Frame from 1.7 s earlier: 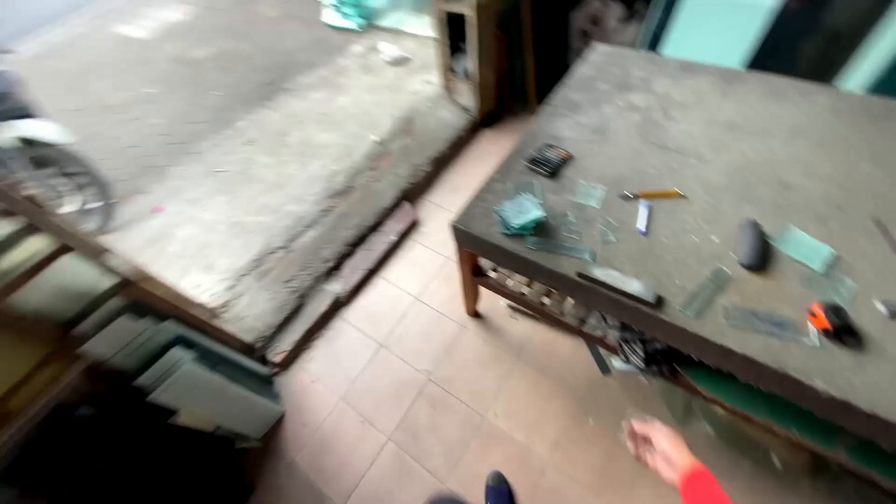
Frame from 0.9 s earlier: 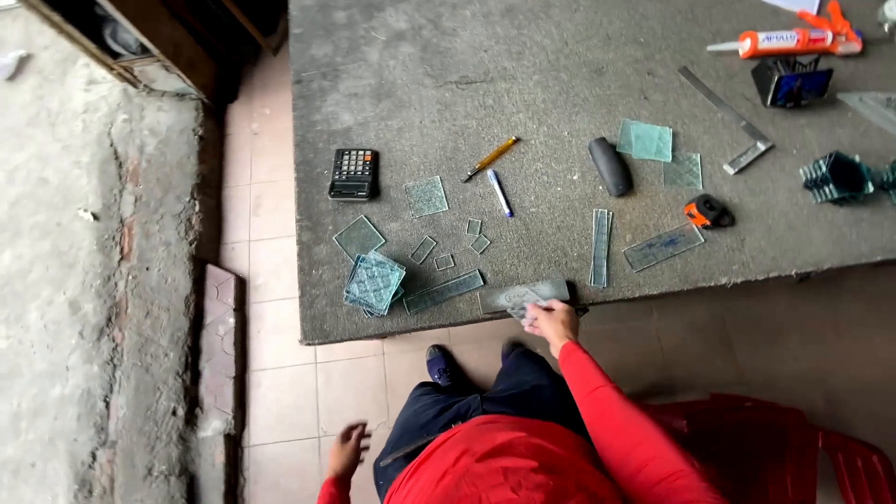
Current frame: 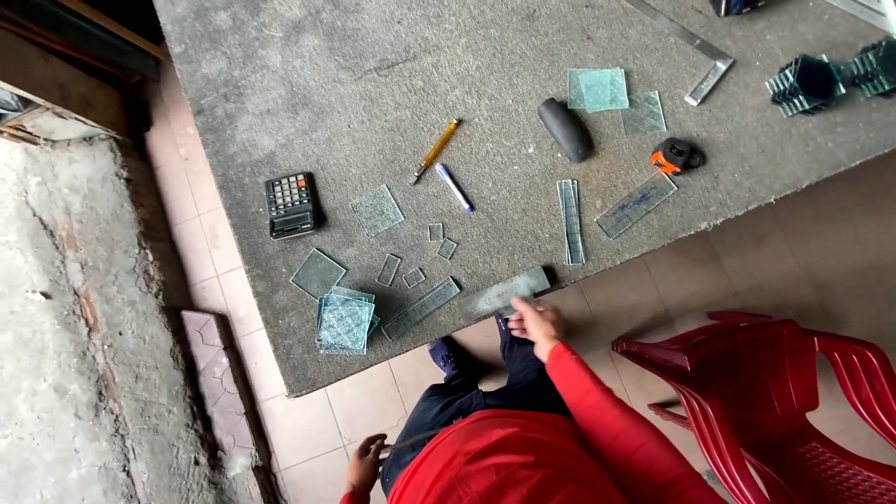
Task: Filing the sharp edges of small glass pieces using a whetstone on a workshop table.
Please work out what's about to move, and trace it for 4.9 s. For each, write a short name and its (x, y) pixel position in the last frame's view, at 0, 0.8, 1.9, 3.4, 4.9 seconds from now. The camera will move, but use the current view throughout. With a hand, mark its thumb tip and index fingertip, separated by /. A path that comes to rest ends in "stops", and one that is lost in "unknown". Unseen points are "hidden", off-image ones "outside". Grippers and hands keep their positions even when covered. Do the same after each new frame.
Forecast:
small clear glass piece: (510, 307) (529, 287) (507, 302) (522, 300) (521, 301)
left hand: (382, 439)/(389, 433) (375, 431)/(383, 426) (384, 427)/(390, 420) (391, 424)/(399, 416) (389, 422)/(395, 415)

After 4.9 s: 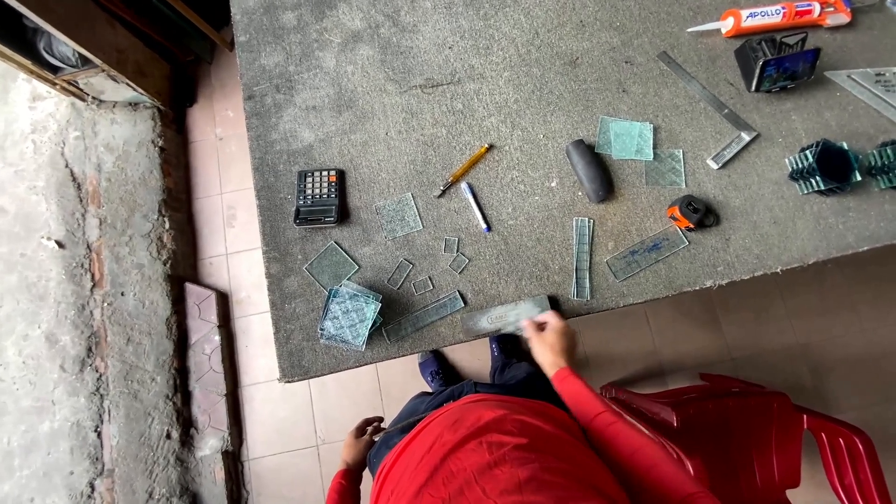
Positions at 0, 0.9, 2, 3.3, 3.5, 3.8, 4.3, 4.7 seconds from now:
small clear glass piece: (526, 325) (500, 328) (527, 235) stops
gray rectangular whetstone: (507, 315) (507, 315) (507, 315) (507, 315) (507, 315) (512, 314) (514, 274) (514, 273)
patterned glass square: (627, 139) (627, 139) (627, 139) (675, 121) (654, 148) (598, 264) (573, 293) (518, 285)
patterned glass square: hidden hidden hidden (672, 129) (658, 143) stops
left hand: (379, 421)/(386, 416) (379, 423)/(386, 419) (446, 322)/(444, 295) (445, 361)/(438, 339) (482, 336)/(476, 300) (496, 320)/(501, 302) (499, 293)/(502, 271) (464, 342)/(465, 321)
right hand: (523, 321)/(528, 327) (503, 333)/(506, 340) (581, 308)/(580, 296) (664, 118)/(670, 115) (657, 146)/(654, 148) (602, 263)/(599, 259) (579, 290)/(581, 284) (527, 283)/(530, 280)

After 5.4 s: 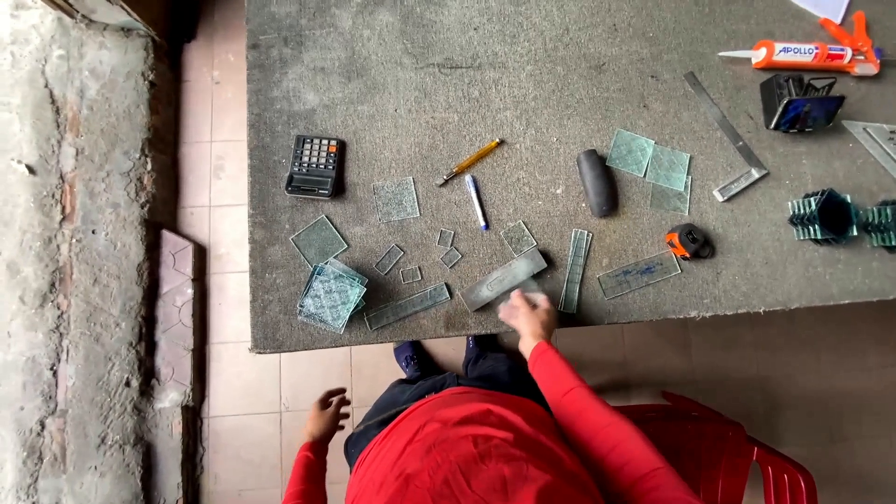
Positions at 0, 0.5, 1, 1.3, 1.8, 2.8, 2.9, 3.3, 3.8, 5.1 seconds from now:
patterned glass square: (521, 298) (520, 295) (515, 299) (502, 299) (495, 302) (552, 270) (536, 285) (500, 309) (500, 289) (498, 297)
left hand: (342, 396)/(348, 391) (357, 388)/(363, 383) (359, 394)/(365, 391) (360, 389)/(367, 385) (397, 364)/(403, 362) (472, 308)/(474, 283) (464, 304)/(468, 280) (440, 323)/(445, 293) (408, 327)/(394, 297) (402, 313)/(406, 296)
right hand: (513, 293)/(517, 296) (513, 292)/(517, 297) (528, 306)/(504, 296) (520, 310)/(494, 301) (509, 307)/(494, 292) (543, 277)/(526, 274) (538, 286)/(520, 284) (510, 303)/(490, 300) (512, 301)/(489, 290) (506, 295)/(530, 284)

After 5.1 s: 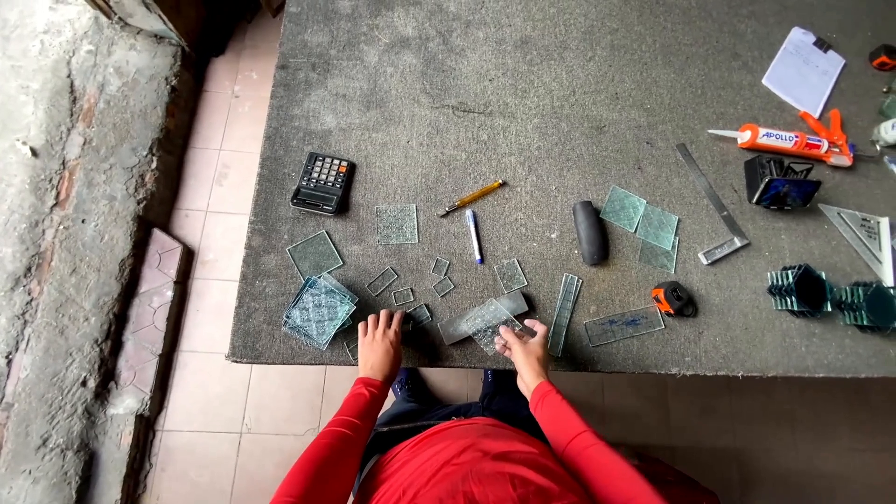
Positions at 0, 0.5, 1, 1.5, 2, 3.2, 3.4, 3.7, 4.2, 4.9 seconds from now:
patterned glass square: (493, 328) (496, 342) (493, 339) (525, 317) (496, 337) (507, 339) (490, 344) (485, 341) (522, 332) (522, 334)
left hand: (394, 333)/(400, 317) (401, 338)/(406, 317) (401, 338)/(407, 316) (400, 339)/(406, 317) (402, 339)/(407, 317) (462, 343)/(457, 331) (438, 363)/(436, 347) (432, 385)/(433, 371) stops
right hand: (500, 328)/(523, 320) (501, 335)/(505, 336) (497, 339)/(502, 343) (526, 325)/(515, 311) (495, 349)/(481, 339) (509, 337)/(510, 335) (500, 336)/(504, 338) (495, 337)/(500, 339) (521, 327)/(523, 331) (516, 327)/(516, 331)

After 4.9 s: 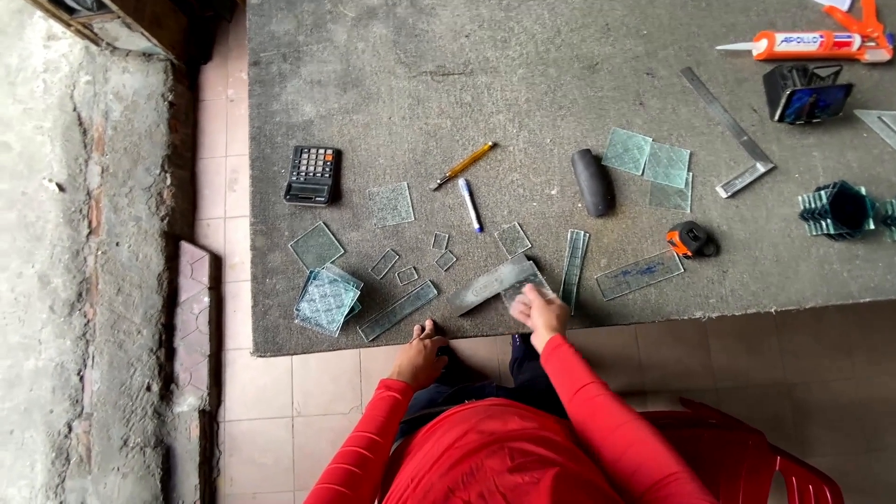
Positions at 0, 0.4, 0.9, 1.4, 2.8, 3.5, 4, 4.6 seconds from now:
patterned glass square: (526, 294) (506, 306) (549, 275) (504, 280) (499, 283) (520, 296) (510, 294) (482, 307)
right hand: (518, 288)/(521, 292) (505, 292)/(506, 301) (549, 271)/(553, 276) (502, 288)/(488, 287) (491, 291)/(485, 290) (511, 300)/(522, 290) (503, 296)/(507, 298) (497, 298)/(498, 298)

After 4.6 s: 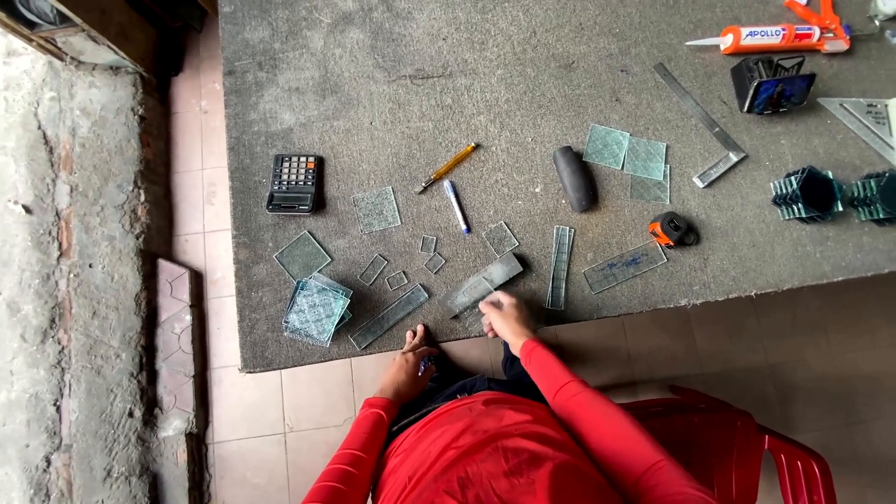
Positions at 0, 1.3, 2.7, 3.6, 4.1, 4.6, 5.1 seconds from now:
patterned glass square: (473, 309) (494, 278) (500, 288) (497, 303) (493, 306) (519, 259) (510, 257)
right hand: (487, 300)/(488, 300) (504, 287)/(487, 281) (497, 284)/(499, 268) (499, 291)/(502, 296) (488, 300)/(492, 304) (524, 260)/(525, 251) (538, 245)/(518, 243)

